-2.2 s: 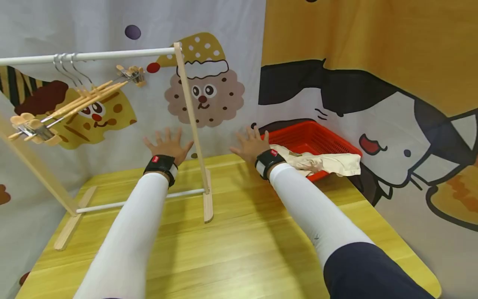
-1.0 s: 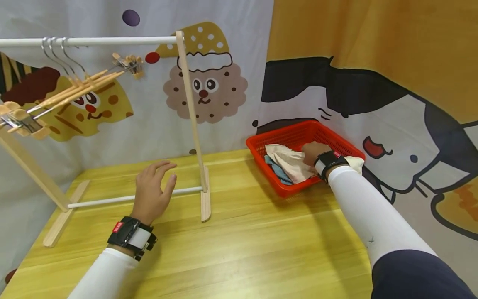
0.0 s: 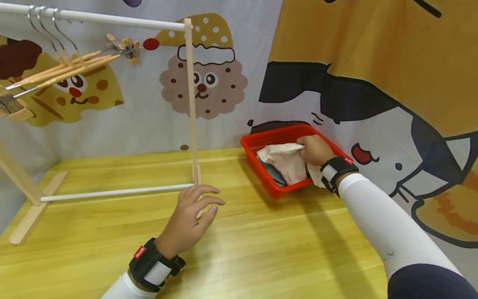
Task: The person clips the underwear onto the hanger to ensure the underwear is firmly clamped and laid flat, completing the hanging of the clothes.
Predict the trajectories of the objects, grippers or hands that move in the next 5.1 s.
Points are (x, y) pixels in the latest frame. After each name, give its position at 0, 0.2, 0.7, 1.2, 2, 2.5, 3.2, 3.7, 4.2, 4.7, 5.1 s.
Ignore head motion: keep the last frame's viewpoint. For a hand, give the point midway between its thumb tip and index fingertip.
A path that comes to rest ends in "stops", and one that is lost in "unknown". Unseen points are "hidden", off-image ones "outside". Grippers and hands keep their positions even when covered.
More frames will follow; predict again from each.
cream boxer shorts: (293, 161) (289, 153) (256, 156) (231, 211) (238, 215) (233, 230) (231, 234) (223, 225) (222, 225) (220, 274) (211, 263)
left hand: (222, 207) (223, 208) (219, 197) (211, 196) (220, 217) (222, 216) (211, 220) (183, 193) (164, 207) (168, 233) (164, 225)
right hand: (307, 150) (310, 140) (289, 143) (260, 197) (264, 209) (244, 215) (237, 223) (250, 198) (268, 188) (260, 213) (244, 209)

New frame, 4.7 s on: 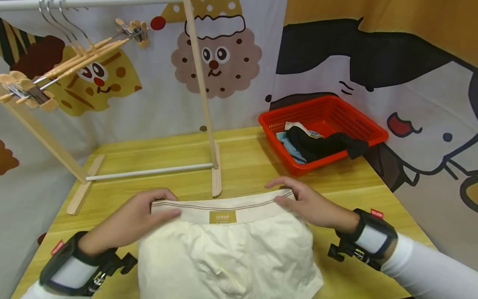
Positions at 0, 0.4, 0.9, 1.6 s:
cream boxer shorts: (226, 253) (225, 242) (223, 236) (222, 235)
left hand: (181, 213) (183, 205) (183, 199) (176, 205)
right hand: (274, 194) (261, 190) (259, 188) (269, 194)

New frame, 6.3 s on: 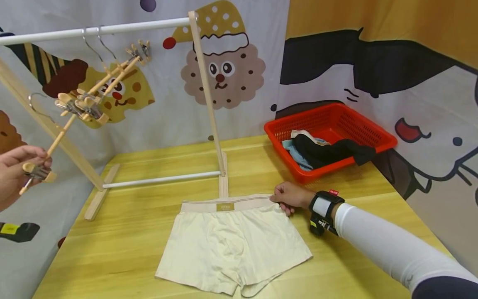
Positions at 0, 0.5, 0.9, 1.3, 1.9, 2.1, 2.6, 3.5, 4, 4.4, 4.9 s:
cream boxer shorts: (230, 243) (230, 243) (230, 243) (230, 243) (230, 243) (230, 243) (230, 243) (230, 243) (237, 247) stops
wooden clip hanger: (62, 135) (125, 178) (168, 200) (206, 204) (226, 192) (226, 191) (227, 183) (227, 187) stops
left hand: (46, 156) (103, 204) (138, 224) (175, 222) (199, 206) (200, 200) (198, 182) (204, 184) (257, 198) (262, 200) (265, 200)
right hand: (277, 202) (277, 201) (277, 201) (277, 201) (274, 170) (270, 174) (271, 178) (272, 182) stops

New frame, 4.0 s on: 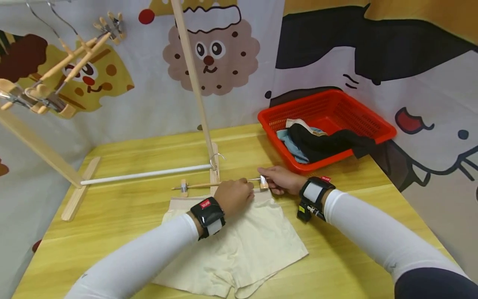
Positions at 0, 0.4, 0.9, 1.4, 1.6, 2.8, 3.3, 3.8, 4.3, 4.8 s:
cream boxer shorts: (230, 245) (232, 245) (232, 247) (232, 246) (232, 246) (231, 246) (231, 246) (223, 244) (223, 244) (219, 245)
left hand: (251, 195) (256, 196) (259, 196) (262, 198) (262, 199) (261, 196) (260, 195) (225, 196) (170, 195) (173, 201)
right hand: (267, 177) (266, 177) (266, 181) (261, 181) (261, 180) (261, 180) (262, 181) (263, 183) (262, 183) (241, 184)

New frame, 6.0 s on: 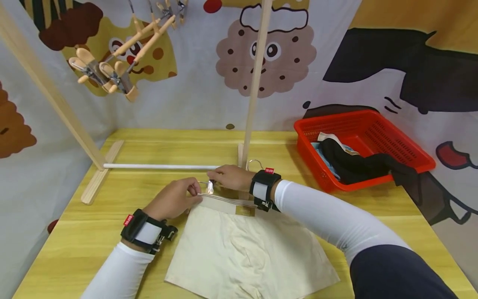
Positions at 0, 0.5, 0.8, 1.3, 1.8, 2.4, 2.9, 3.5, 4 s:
wooden clip hanger: (235, 193) (238, 185) (239, 186) (240, 186) (240, 187) (241, 189) (243, 191) (250, 194) hidden
left hand: (203, 199) (205, 194) (205, 193) (206, 192) (205, 190) (205, 193) (206, 193) (232, 193) unknown
right hand: (210, 176) (212, 178) (211, 177) (211, 177) (210, 178) (224, 176) (276, 198) (264, 121) unknown

